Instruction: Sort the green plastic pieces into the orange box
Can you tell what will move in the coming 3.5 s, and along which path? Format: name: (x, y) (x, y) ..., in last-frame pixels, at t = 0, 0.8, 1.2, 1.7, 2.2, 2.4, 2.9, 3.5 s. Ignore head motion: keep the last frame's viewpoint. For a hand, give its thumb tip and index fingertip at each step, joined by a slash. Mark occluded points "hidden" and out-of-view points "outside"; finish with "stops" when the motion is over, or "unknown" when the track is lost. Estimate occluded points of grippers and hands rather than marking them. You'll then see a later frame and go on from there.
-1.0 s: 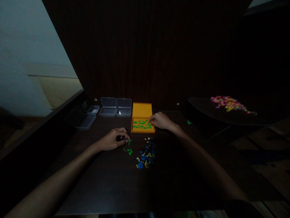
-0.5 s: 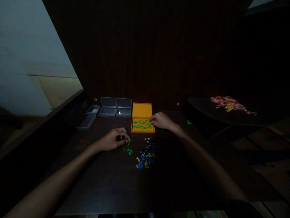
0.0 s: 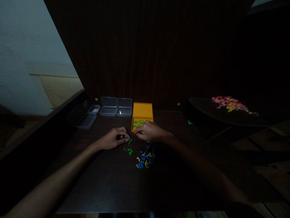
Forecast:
small green plastic piece: (130, 140) (130, 140) (130, 139) (130, 139) (130, 140) (130, 140) (131, 141) (149, 125)
left hand: (129, 140)/(131, 141) (128, 139)/(131, 133) (129, 138)/(130, 130) (129, 138)/(130, 131) (127, 135)/(130, 129) (127, 135)/(130, 129) (127, 136)/(130, 131) (128, 136)/(130, 136)
right hand: (139, 134)/(134, 134) (132, 139)/(131, 139) (131, 139)/(130, 138) (133, 139)/(131, 139) (132, 140)/(129, 138) (132, 141)/(129, 139) (133, 143)/(132, 142) (150, 126)/(149, 127)

